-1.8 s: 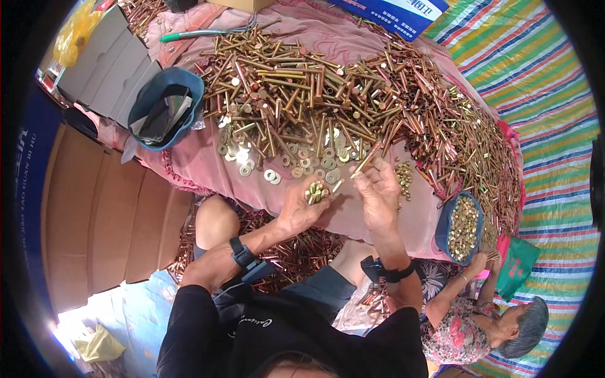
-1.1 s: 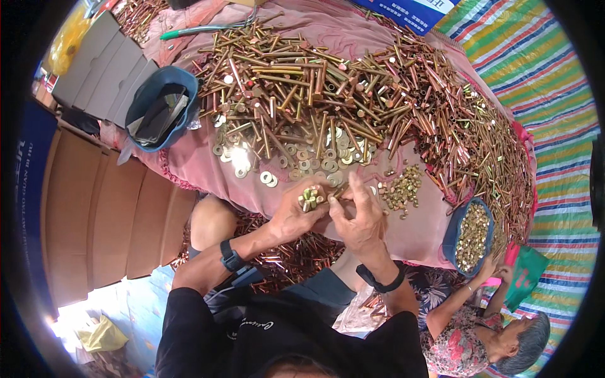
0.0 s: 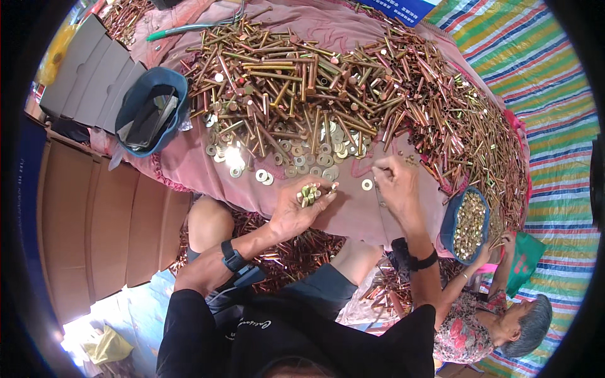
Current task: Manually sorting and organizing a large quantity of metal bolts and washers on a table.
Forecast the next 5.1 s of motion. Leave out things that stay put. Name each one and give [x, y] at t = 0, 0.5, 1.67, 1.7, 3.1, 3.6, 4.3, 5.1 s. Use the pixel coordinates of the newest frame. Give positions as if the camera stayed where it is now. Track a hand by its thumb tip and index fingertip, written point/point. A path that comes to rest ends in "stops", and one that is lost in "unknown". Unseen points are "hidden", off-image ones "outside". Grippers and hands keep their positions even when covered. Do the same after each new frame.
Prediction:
bundle of brass-colored bolts: [309, 195] [316, 192] [319, 193] [319, 192] [307, 192] [310, 189] [312, 193] [322, 198]
copper-colored anchor sleeve: [334, 188] [338, 189] [339, 191] [339, 190] [345, 227] hidden hidden hidden
flat metal washer: hidden hidden hidden hidden hidden hidden [358, 185] [345, 192]
right hand: [375, 170]/[377, 164] [349, 194]/[346, 181] [349, 189]/[345, 176] [346, 190]/[343, 177] [366, 194]/[370, 199] [335, 184]/[336, 171] [364, 176]/[362, 177] [354, 188]/[355, 187]

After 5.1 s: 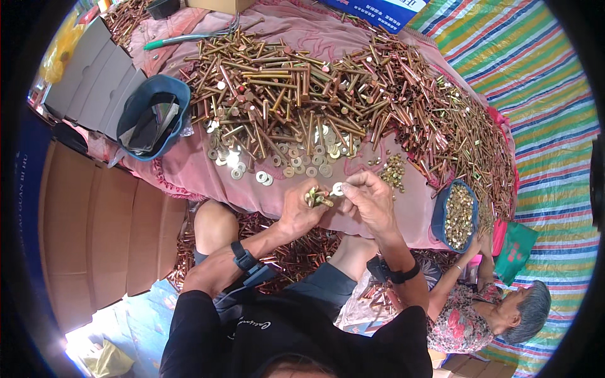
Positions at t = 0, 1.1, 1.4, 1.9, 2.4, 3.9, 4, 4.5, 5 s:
copper-colored anchor sleeve: hidden [369, 158] [343, 200] [360, 173] [331, 200] [330, 194] [330, 195] [329, 195] [337, 194]
right hand: [345, 184]/[346, 184] [373, 158]/[374, 151] [343, 205]/[348, 198] [359, 176]/[377, 150] [337, 193]/[337, 180] [341, 192]/[342, 181] [340, 193]/[342, 181] [337, 190]/[342, 182] [344, 191]/[349, 178]

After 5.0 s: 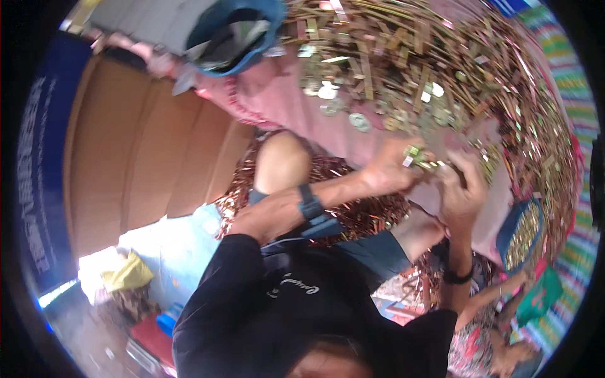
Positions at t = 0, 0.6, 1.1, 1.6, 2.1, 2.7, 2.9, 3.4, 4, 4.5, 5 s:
bundle of brass-colored bolts: [413, 157] [435, 159] [409, 157] [412, 157] [405, 156] [407, 159] [411, 160] [412, 160] [401, 160] stops
copper-colored anchor sleeve: [432, 166] [419, 189] [408, 206] hidden hidden hidden hidden hidden hidden hidden hidden
copper-colored anchor sleeve: hidden hidden hidden hidden hidden hidden hidden [480, 144] [425, 165] [425, 158] [428, 157]
right hand: [441, 165]/[451, 154] [457, 171]/[464, 165] [438, 180]/[437, 179] [454, 159]/[457, 153] [449, 165]/[449, 161] [476, 135]/[475, 136] [479, 111]/[478, 117] [474, 142]/[473, 135] [431, 169]/[441, 144] [472, 148]/[473, 141] [456, 159]/[451, 143]

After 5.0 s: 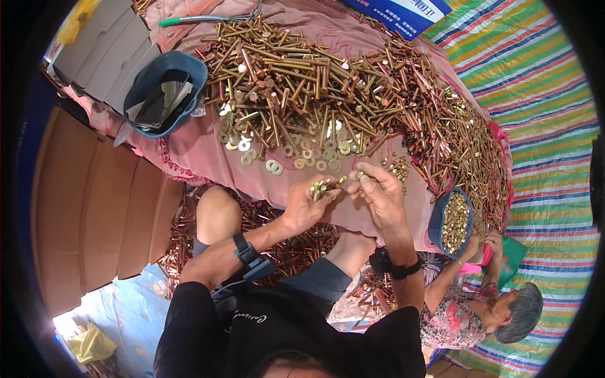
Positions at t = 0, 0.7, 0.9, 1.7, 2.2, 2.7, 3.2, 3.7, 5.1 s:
copper-colored anchor sleeve: [339, 183] [336, 189] [340, 186] [337, 188] [338, 188] [338, 191] [336, 193] [346, 206] hidden
small brass nut: [360, 176] [346, 186] [349, 183] [351, 183] [347, 186] [351, 190] [347, 192] hidden hidden
right hand: [363, 178]/[357, 166] [346, 188]/[345, 177] [350, 186]/[351, 174] [350, 188]/[352, 176] [349, 188]/[349, 177] [337, 196]/[348, 184] [337, 197]/[350, 188] [355, 195]/[358, 195] [390, 115]/[379, 104]

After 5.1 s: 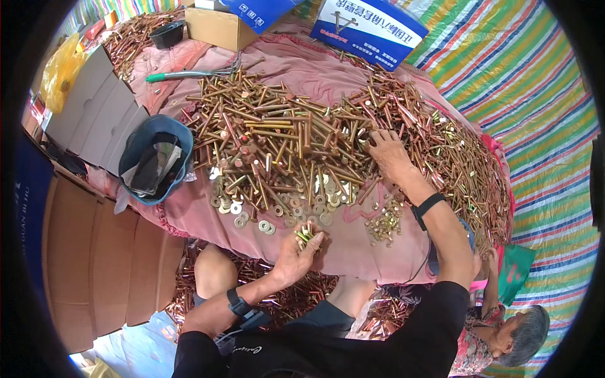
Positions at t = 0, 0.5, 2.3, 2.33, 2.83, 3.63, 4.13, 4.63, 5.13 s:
handful of long brass-colored bolts: hidden hidden hidden hidden [364, 194] [338, 207] [337, 228] [336, 232] [335, 227]
left hand: [321, 236]/[321, 235] [320, 234]/[320, 235] [320, 232]/[320, 233] [319, 232]/[319, 233] [317, 226]/[317, 228] [317, 224]/[315, 223] [307, 216]/[313, 218] [320, 225]/[330, 231] [331, 242]/[333, 234]
right hand: [378, 156]/[366, 146] [376, 154]/[367, 148] [382, 177]/[378, 169] [380, 180]/[377, 171] [351, 210]/[355, 202] [328, 217]/[331, 210] [334, 242]/[330, 227] [342, 244]/[338, 232] [333, 208]/[338, 209]

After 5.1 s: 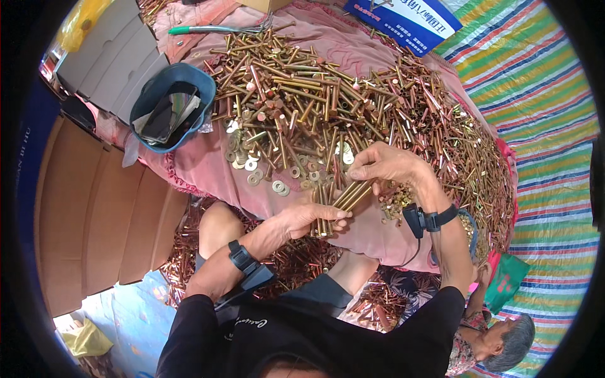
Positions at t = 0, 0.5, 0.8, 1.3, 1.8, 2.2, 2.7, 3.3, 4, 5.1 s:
bundle of brass-colored bolts: [321, 210] [323, 208] [321, 211] [320, 211] [322, 210] [321, 210] [325, 212] [328, 210] [333, 194] [325, 210]
handful of long brass-colored bolts: [352, 198] [352, 192] [353, 192] [351, 192] [355, 184] [360, 179] [374, 162] [349, 192] [348, 192] [337, 207]
left hand: [346, 213]/[348, 205] [341, 212]/[344, 201] [337, 215]/[341, 201] [335, 213]/[340, 200] [340, 214]/[347, 209] [336, 210]/[342, 208] [340, 206]/[345, 203] [341, 200]/[345, 198] [349, 210]/[349, 191] [336, 216]/[337, 198]
right hand: [353, 178]/[356, 180] [358, 171]/[356, 167] [368, 156]/[357, 167] [363, 179]/[356, 170] [365, 167]/[360, 160] [372, 165]/[369, 158] [390, 163]/[390, 154] [342, 217]/[350, 211] [344, 218]/[352, 209] [345, 214]/[348, 200]

